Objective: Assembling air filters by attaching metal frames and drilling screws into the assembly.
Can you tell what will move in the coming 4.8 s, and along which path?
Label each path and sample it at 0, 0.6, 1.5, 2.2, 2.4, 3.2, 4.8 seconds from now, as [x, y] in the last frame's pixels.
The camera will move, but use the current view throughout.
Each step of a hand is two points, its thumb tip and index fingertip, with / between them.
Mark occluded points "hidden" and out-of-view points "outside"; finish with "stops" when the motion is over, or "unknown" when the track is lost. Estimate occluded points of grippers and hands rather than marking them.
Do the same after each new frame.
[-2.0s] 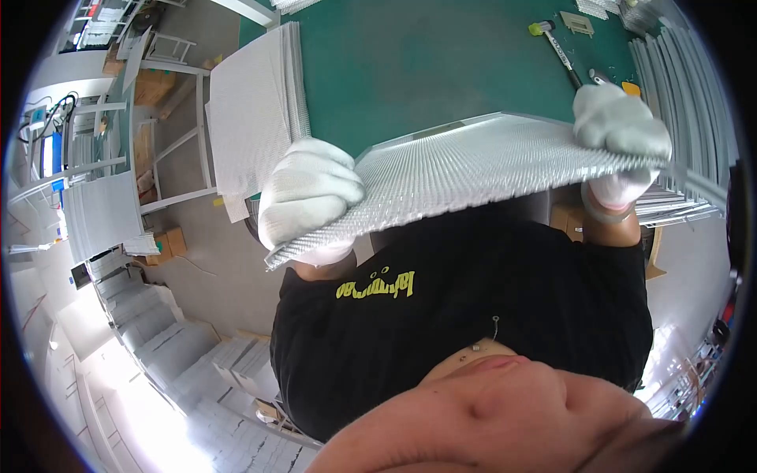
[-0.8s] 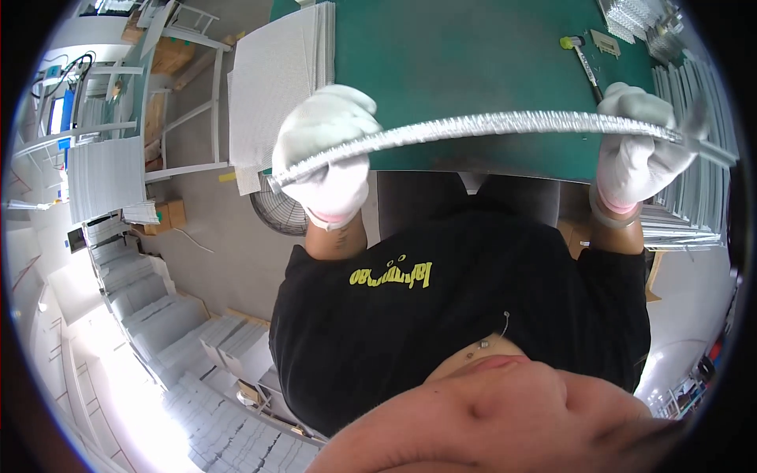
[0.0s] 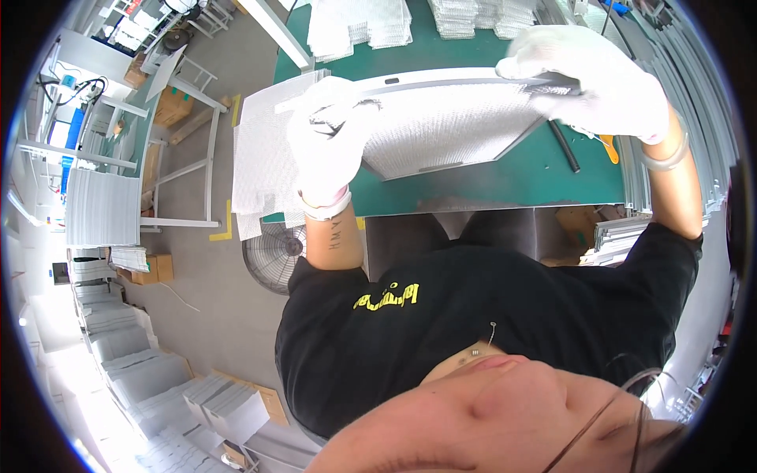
metal-framed mesh filter: [450, 121] [425, 123] [419, 119] [425, 124] [413, 137] [401, 154] [450, 128]
left hand: [372, 111]/[362, 99] [363, 93]/[292, 82] [334, 87]/[302, 68] [352, 95]/[330, 81] [351, 101]/[325, 84] [360, 107]/[332, 88] [558, 154]/[580, 142]
right hand: [542, 94]/[517, 74] [478, 91]/[436, 63] [469, 76]/[421, 58] [461, 74]/[419, 56] [425, 82]/[375, 64] [385, 94]/[355, 79] [557, 180]/[555, 175]

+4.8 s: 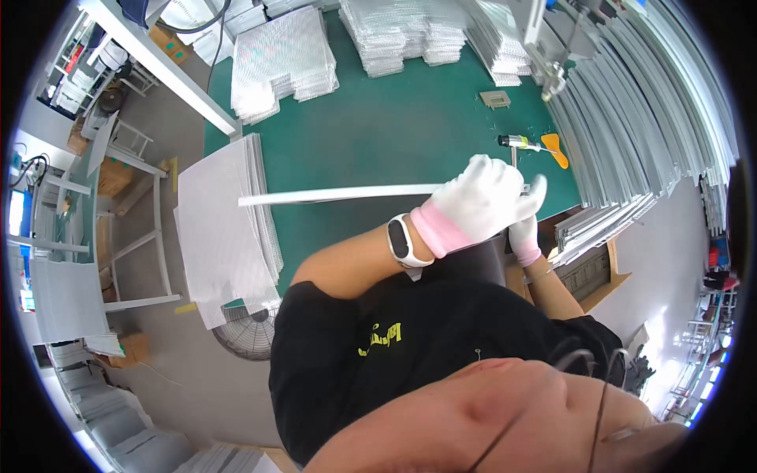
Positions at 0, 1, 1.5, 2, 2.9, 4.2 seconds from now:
metal-framed mesh filter: [390, 192] [380, 116] [382, 109] [368, 142] [361, 141] [361, 136]
mallet with yellow tip and black handle: [515, 158] [519, 180] [586, 156] [538, 188] [517, 188] [552, 131]
left hand: [508, 193]/[530, 175] [512, 150]/[489, 151] [513, 143]/[492, 135] [492, 139]/[482, 133] [476, 138]/[470, 130] [483, 132]/[464, 115]
right hand: [507, 201]/[504, 196] [511, 204]/[509, 195] [582, 205]/[583, 172] [523, 201]/[514, 187] [495, 209]/[482, 204] [577, 171]/[568, 127]

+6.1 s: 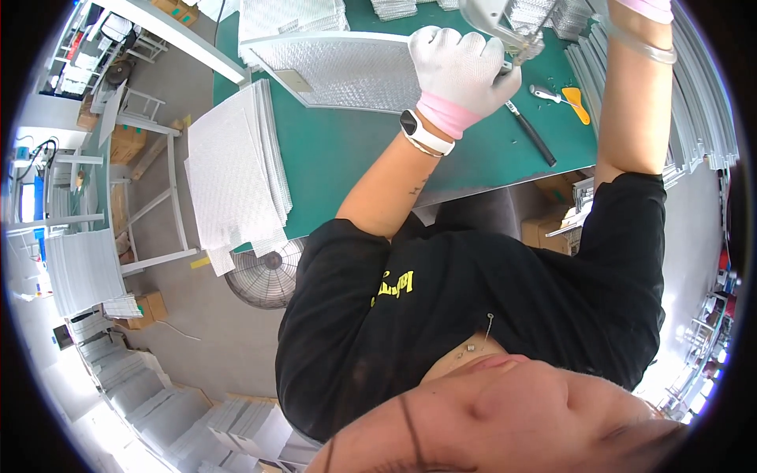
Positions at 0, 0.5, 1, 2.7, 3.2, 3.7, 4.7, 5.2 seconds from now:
metal-framed mesh filter: [361, 73] [360, 71] [344, 80] [417, 183] [502, 225] [515, 240] [528, 254] [493, 204]
power drill with screw feeder: hidden hidden [502, 1] [540, 39] hidden hidden [558, 155] hidden
left hand: [506, 63]/[489, 69] [506, 62]/[498, 65] [482, 65]/[482, 59] [364, 137]/[349, 130] [474, 209]/[458, 192] [469, 229]/[484, 202] [505, 243]/[514, 212] [462, 170]/[449, 144]

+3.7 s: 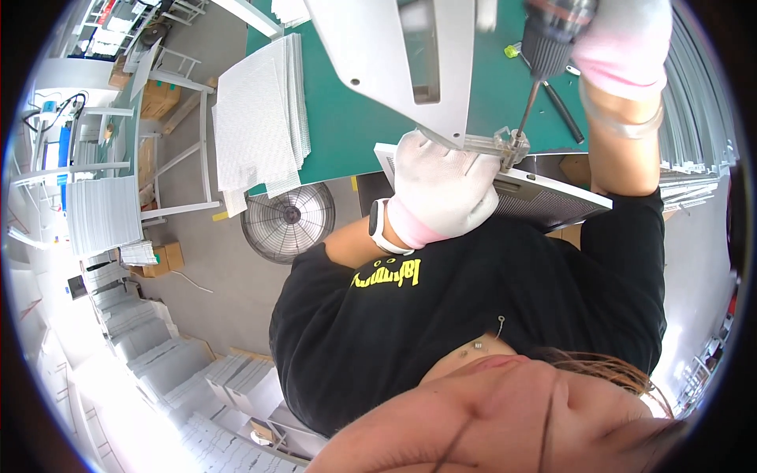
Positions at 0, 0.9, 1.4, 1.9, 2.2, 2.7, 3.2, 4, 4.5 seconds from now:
metal-framed mesh filter: [526, 199] [541, 220] [507, 161] [405, 104] [423, 109] [409, 82] [329, 39] [361, 21] [352, 25]
mallet with yellow tip and black handle: [551, 95] [551, 95] [551, 95] [551, 95] [551, 95] [541, 71] [542, 91] [622, 37] [642, 39]
left hand: [476, 179]/[493, 150] [517, 203]/[526, 168] [476, 122]/[462, 94] [346, 33]/[337, 33] [391, 135]/[397, 104] [399, 145]/[412, 132] [444, 55]/[460, 37] [496, 19]/outside [486, 15]/outside

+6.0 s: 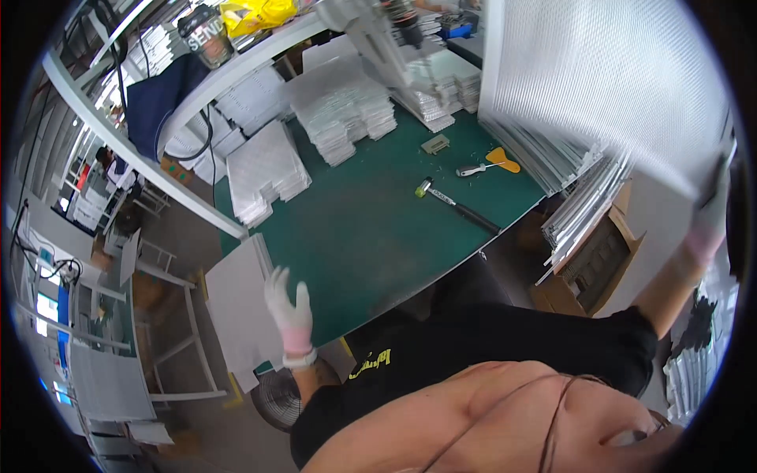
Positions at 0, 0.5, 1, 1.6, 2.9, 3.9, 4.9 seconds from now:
notched metal mesh sheet: [240, 307] [244, 307] [297, 276] [357, 252] stops
notched metal mesh sheet: [265, 169] [265, 169] [265, 169] [265, 169] [253, 154] [330, 228] [351, 252]
left hand: [299, 290]/[285, 273] [290, 357]/[270, 334] [366, 308]/[360, 281] [280, 200]/[269, 198] [233, 181]/[229, 185] [331, 308]/[310, 298] [345, 303]/[322, 295]

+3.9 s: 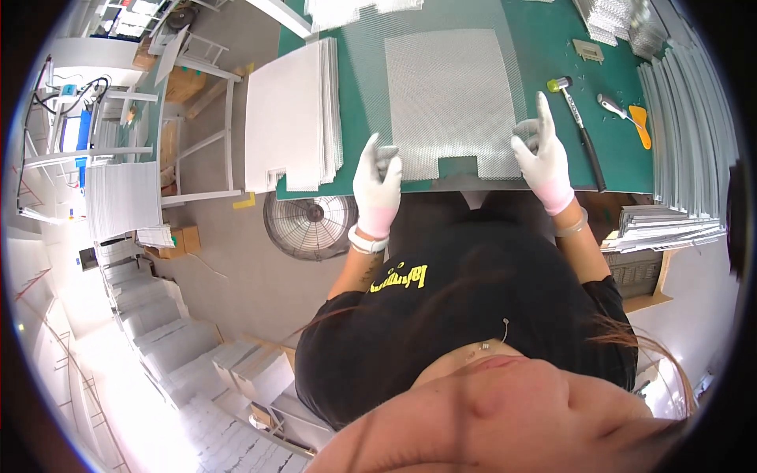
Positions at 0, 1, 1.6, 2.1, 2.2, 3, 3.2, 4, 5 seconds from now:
notched metal mesh sheet: [444, 71] [448, 104] [462, 95] [462, 95] [462, 95] [462, 95] [462, 95] hidden hidden
notched metal mesh sheet: outside outside outside outside outside hidden hidden [449, 89] [448, 98]
left hand: [395, 158]/[375, 135] [411, 154]/[388, 132] [409, 155]/[402, 122] outside outside outside outside [420, 143]/[385, 118] [421, 148]/[388, 119]
right hand: [513, 140]/[539, 95] [507, 142]/[513, 116] [562, 46]/[562, 23] outside outside outside [609, 4]/outside [511, 128]/[518, 95] [508, 134]/[512, 106]

